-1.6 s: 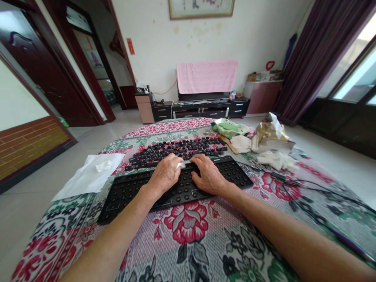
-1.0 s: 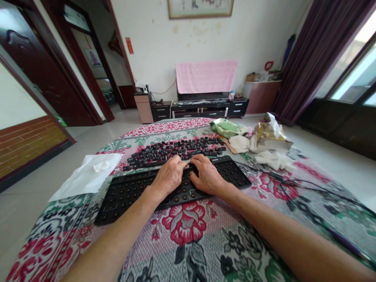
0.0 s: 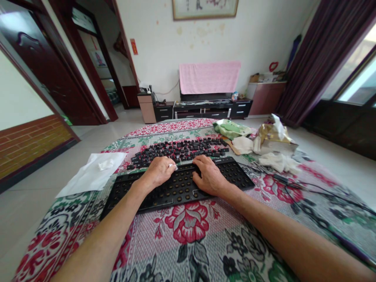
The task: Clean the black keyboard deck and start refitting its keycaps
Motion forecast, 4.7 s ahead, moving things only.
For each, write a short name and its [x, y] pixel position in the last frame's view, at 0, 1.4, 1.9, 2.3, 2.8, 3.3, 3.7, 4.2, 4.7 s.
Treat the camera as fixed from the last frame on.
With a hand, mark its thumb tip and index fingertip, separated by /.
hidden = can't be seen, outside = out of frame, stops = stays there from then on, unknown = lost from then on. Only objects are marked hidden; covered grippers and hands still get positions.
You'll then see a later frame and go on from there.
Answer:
small crumpled white wipe: [174, 167] [161, 169] [161, 169] [159, 169] [163, 168] [158, 168] [156, 169] [154, 170] [146, 169]
left hand: [175, 167]/[176, 170] [161, 169]/[164, 171] [161, 170]/[161, 170] [158, 170]/[159, 170] [161, 168]/[163, 169] [158, 170]/[160, 171] [157, 170]/[158, 171] [156, 171]/[155, 170] [148, 172]/[150, 169]

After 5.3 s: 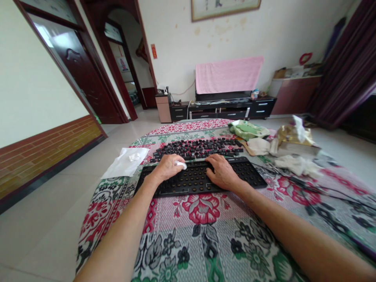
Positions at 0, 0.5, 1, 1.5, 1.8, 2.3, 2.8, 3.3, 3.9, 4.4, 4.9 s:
small crumpled white wipe: [182, 165] [189, 167] [197, 168] [197, 170] [196, 171] [202, 174] [198, 175] [190, 172] [187, 173] [181, 175] [185, 173]
left hand: [182, 166]/[184, 164] [189, 167]/[191, 167] [197, 168]/[199, 168] [198, 169]/[199, 171] [196, 170]/[195, 174] [201, 174]/[202, 177] [197, 174]/[196, 178] [191, 174]/[190, 176] [187, 175]/[187, 175] [182, 176]/[181, 176] [186, 175]/[185, 175]

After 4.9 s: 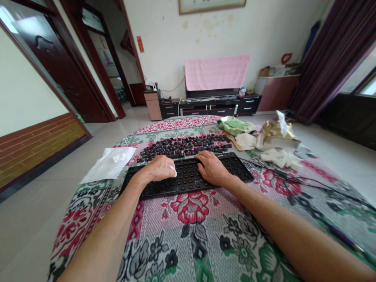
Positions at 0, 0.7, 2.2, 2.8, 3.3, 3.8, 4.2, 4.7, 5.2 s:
small crumpled white wipe: [173, 172] [182, 171] [188, 174] [195, 176] [196, 173] [197, 172] [193, 173] [197, 174] [200, 179]
left hand: [174, 174]/[174, 173] [184, 171]/[185, 172] [191, 174]/[191, 178] [195, 176]/[194, 176] [196, 172]/[195, 172] [196, 171]/[195, 172] [191, 172]/[191, 175] [196, 175]/[197, 177] [201, 177]/[202, 180]

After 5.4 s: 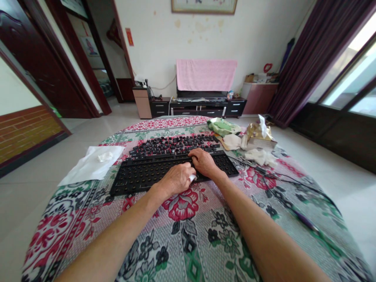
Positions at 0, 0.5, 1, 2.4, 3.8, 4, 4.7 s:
small crumpled white wipe: [193, 178] [193, 177] [180, 174] [178, 175] [170, 169] [172, 173] [171, 172]
left hand: [193, 176]/[193, 180] [193, 175]/[195, 177] [182, 176]/[182, 177] [178, 178]/[179, 180] [171, 170]/[172, 169] [171, 172]/[175, 173] [168, 171]/[174, 172]
right hand: [194, 157]/[188, 157] [194, 157]/[188, 157] [194, 157]/[188, 157] [194, 158]/[188, 156] [185, 163]/[186, 156] stops

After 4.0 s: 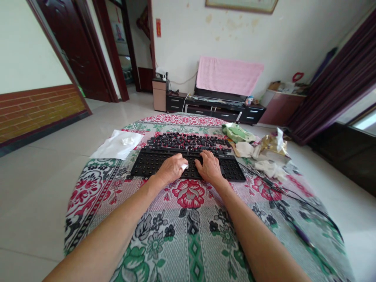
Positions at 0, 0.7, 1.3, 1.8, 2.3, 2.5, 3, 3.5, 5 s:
small crumpled white wipe: [184, 167] [184, 166] [180, 162] [182, 159] [181, 156] [177, 156] [179, 156] [175, 156] [186, 156]
left hand: [184, 166]/[187, 168] [181, 165]/[186, 167] [178, 161]/[184, 164] [178, 159]/[184, 161] [177, 156]/[183, 158] [174, 155]/[179, 157] [174, 156]/[180, 159] [172, 156]/[178, 157] [188, 155]/[189, 153]
right hand: [197, 160]/[199, 154] [197, 160]/[199, 154] [197, 160]/[199, 155] [197, 160]/[199, 154] [197, 160]/[199, 154] [197, 160]/[199, 154] [197, 160]/[199, 154] [197, 160]/[199, 154] [190, 155]/[187, 151]

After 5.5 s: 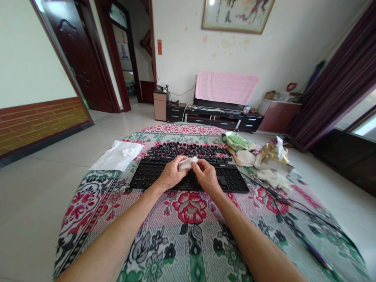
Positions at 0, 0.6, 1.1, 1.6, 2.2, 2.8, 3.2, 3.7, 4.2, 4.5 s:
small crumpled white wipe: [188, 163] [188, 165] [190, 168] [192, 167] [190, 171] [176, 169] [183, 169] [177, 168] stops
left hand: [188, 170]/[189, 161] [172, 158]/[173, 160] [149, 158]/[148, 156] [152, 158]/[150, 156] [170, 163]/[170, 163] [166, 163]/[169, 164] [169, 164]/[168, 164] [168, 163]/[168, 164] [164, 161]/[168, 163] [162, 159]/[164, 159]
right hand: [193, 163]/[192, 165] [195, 168]/[192, 165] [197, 169]/[194, 167] [198, 169]/[196, 167] [195, 169]/[191, 169] [182, 169]/[178, 169] [187, 169]/[185, 169] [183, 167]/[178, 167] stops

